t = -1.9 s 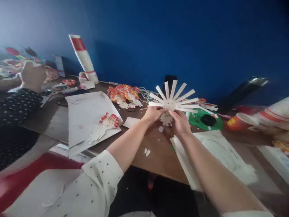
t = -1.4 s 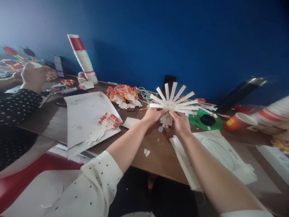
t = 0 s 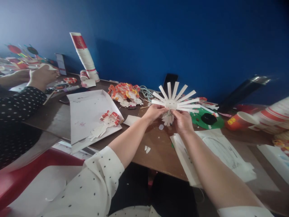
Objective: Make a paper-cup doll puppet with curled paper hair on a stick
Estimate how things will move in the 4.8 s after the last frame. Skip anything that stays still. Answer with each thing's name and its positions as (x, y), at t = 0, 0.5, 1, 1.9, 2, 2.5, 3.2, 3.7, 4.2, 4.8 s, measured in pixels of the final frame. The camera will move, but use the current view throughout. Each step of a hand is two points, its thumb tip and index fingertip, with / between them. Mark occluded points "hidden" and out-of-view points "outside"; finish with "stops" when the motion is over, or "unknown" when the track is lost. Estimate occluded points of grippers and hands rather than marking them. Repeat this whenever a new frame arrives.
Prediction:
white paper-cup doll with fanned strip hair: (171, 105) (170, 105) (168, 103) (159, 104) (159, 104) (161, 104) (160, 101) (164, 100) (161, 100) (165, 102)
left hand: (170, 108)/(168, 110) (170, 108)/(167, 109) (167, 105)/(164, 108) (158, 106)/(156, 107) (159, 106)/(156, 107) (162, 106)/(156, 108) (160, 104)/(157, 107) (162, 104)/(160, 104) (160, 103)/(158, 107) (166, 104)/(162, 107)
right hand: (170, 109)/(170, 108) (169, 109)/(170, 107) (177, 104)/(175, 105) (176, 117)/(172, 114) (176, 118)/(172, 114) (177, 114)/(174, 112) (182, 110)/(179, 106) (169, 113)/(166, 105) (169, 113)/(165, 107) (172, 109)/(171, 108)

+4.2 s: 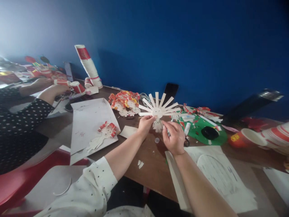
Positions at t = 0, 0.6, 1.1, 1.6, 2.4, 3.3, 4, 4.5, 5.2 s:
white paper-cup doll with fanned strip hair: (158, 113) (162, 116) (166, 119) (166, 120) hidden (164, 120) (165, 123) (154, 121) (165, 124)
thin wooden stick: (143, 117) (143, 117) (143, 117) (143, 117) (143, 117) (143, 117) (143, 117) (143, 117) (152, 96)
left hand: (157, 116)/(155, 119) (162, 118)/(159, 120) (166, 123)/(164, 124) (165, 124)/(164, 124) (161, 122)/(162, 118) (157, 122)/(158, 122) (158, 127)/(160, 127) (160, 132)/(160, 133) (161, 131)/(162, 133)
right hand: (165, 128)/(162, 121) (168, 123)/(168, 121) (167, 123)/(165, 124) (167, 124)/(164, 123) unknown

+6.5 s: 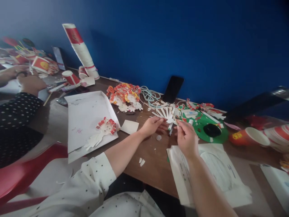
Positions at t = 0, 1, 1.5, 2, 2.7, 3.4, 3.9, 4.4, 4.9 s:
thin wooden stick: (179, 124) (176, 128) (175, 131) (175, 128) (185, 121) (203, 126) (179, 122) (174, 128) (173, 130)
left hand: (165, 118)/(166, 121) (168, 126)/(167, 130) (168, 126)/(166, 130) (169, 125)/(166, 130) (164, 120)/(163, 125) (165, 122)/(164, 125) (166, 122)/(166, 126) (165, 122)/(166, 127) (165, 124)/(164, 128)
right hand: (179, 127)/(175, 119) (175, 128)/(171, 123) (174, 127)/(169, 123) (174, 129)/(168, 125) (197, 119)/(190, 122) (211, 122)/(205, 121) (179, 125)/(179, 117) (172, 126)/(170, 122) (169, 127)/(167, 124)

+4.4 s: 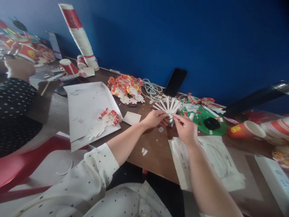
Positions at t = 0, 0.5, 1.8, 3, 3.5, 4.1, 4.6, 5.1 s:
white paper-cup doll with fanned strip hair: (169, 110) (170, 111) (168, 109) (171, 108) (172, 107) stops
left hand: (167, 115)/(168, 119) (168, 116)/(167, 120) (166, 117)/(165, 120) (167, 114)/(168, 114) stops
right hand: (175, 118)/(172, 114) (172, 118)/(169, 116) (170, 115)/(170, 119) (168, 113)/(169, 117) (168, 113)/(170, 117) (168, 116)/(167, 112) stops

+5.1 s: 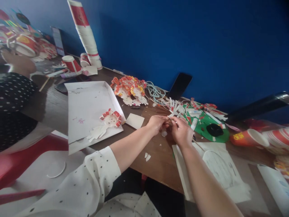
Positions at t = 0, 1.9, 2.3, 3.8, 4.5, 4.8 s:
thin wooden stick: (178, 125) (194, 140) (194, 140) (194, 142) stops

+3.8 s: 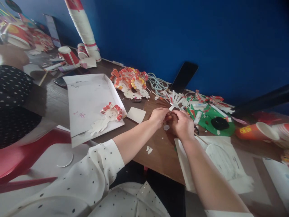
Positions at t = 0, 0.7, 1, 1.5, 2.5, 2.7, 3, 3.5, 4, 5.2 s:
thin wooden stick: (197, 136) (198, 137) (197, 137) (180, 116) (175, 114) stops
left hand: (169, 111)/(169, 111) (169, 110)/(170, 110) (169, 109)/(169, 110) (170, 109)/(171, 111) (172, 110)/(172, 111) (172, 110)/(172, 111) (171, 110)/(172, 113) (175, 112)/(175, 111) (173, 111)/(173, 111) (171, 111)/(172, 111)

